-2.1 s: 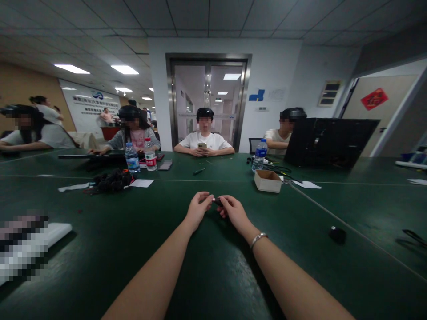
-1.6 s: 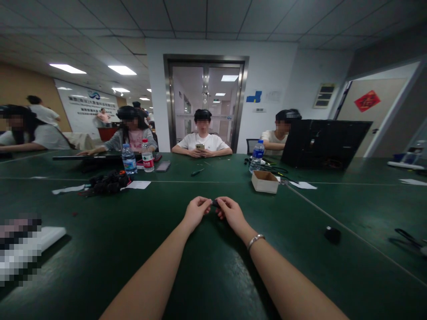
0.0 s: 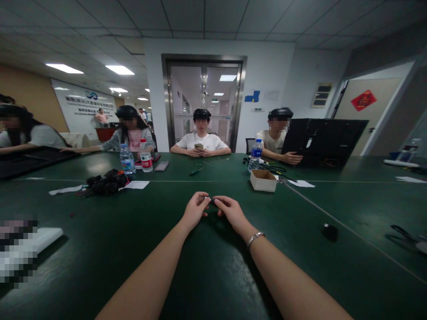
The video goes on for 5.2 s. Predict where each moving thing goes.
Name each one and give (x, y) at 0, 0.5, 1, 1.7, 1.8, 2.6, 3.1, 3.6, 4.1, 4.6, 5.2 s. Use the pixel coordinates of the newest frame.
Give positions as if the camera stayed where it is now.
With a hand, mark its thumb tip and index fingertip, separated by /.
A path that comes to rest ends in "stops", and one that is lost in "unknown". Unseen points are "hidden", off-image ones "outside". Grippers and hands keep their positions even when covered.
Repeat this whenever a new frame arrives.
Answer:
left hand: (212, 198)/(209, 198) (208, 195)/(206, 210) (213, 202)/(211, 199) (213, 201)/(210, 201) (212, 201)/(209, 199) (212, 201)/(209, 200) (212, 202)/(209, 200) (210, 201)/(209, 201) (211, 203)/(209, 200) (210, 198)/(207, 204) (209, 199)/(208, 207)
right hand: (215, 200)/(213, 198) (212, 204)/(211, 198) (216, 197)/(214, 201) (215, 198)/(214, 201) (215, 197)/(214, 201) (215, 199)/(213, 201) (214, 199)/(213, 201) (215, 199)/(213, 201) (215, 198)/(213, 200) (212, 206)/(212, 199) (212, 209)/(211, 202)

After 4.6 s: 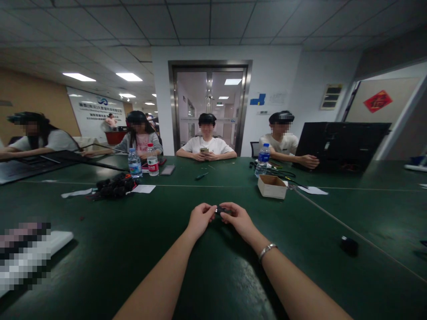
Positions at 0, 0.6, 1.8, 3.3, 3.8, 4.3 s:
black USB charger: (221, 211) (222, 213) (223, 211) hidden (79, 232) (69, 240)
right hand: (220, 214)/(220, 207) (219, 218)/(219, 210) (221, 218)/(221, 209) (308, 222)/(311, 214) (334, 238)/(333, 242) (334, 241)/(333, 240)

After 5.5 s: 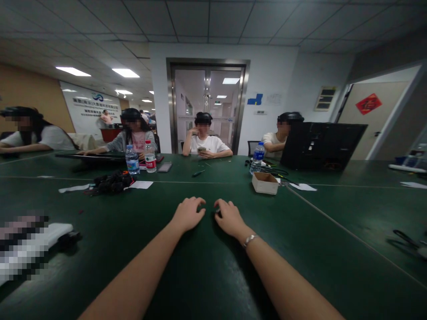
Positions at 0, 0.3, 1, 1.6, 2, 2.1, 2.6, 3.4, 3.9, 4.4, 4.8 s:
left hand: (203, 210)/(205, 205) (211, 208)/(214, 204) (208, 202)/(206, 198) (210, 203)/(208, 200) (211, 202)/(208, 201) (211, 201)/(208, 203) (210, 201)/(208, 201) (209, 202)/(207, 200) (209, 204)/(207, 196) (209, 201)/(207, 198) (208, 200)/(207, 200)
right hand: (219, 215)/(216, 209) (211, 213)/(211, 207) (214, 212)/(214, 206) (213, 211)/(211, 204) (214, 209)/(210, 203) (214, 209)/(210, 203) (213, 207)/(209, 201) (213, 207)/(212, 201) stops

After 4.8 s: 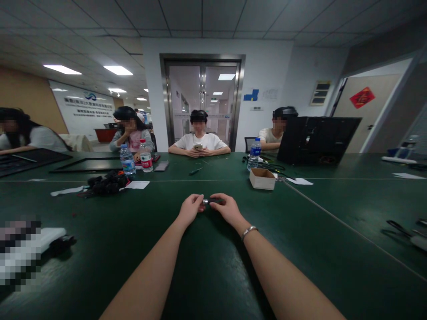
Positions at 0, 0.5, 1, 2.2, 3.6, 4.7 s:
left hand: (205, 197)/(205, 198) (208, 204)/(207, 199) (207, 198)/(207, 201) (206, 198)/(206, 203) (208, 200)/(207, 201) (211, 202)/(207, 206)

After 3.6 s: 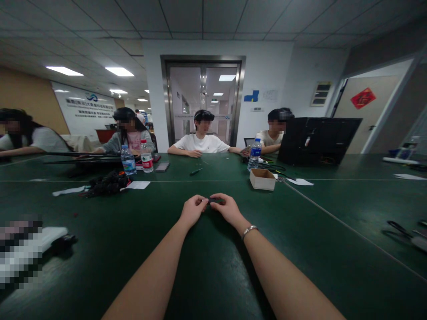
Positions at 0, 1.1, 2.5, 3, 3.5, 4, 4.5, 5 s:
black USB charger: (64, 243) (64, 243) (64, 243) hidden hidden hidden hidden (218, 200)
black USB charger: (216, 201) (213, 204) (303, 212) (314, 214) (317, 217) (321, 221) stops
left hand: (208, 200)/(207, 202) (211, 202)/(207, 207) (159, 216)/(159, 211) unknown
right hand: (211, 205)/(210, 198) (210, 208)/(207, 204) (290, 210)/(300, 215) (303, 209)/(310, 215) unknown

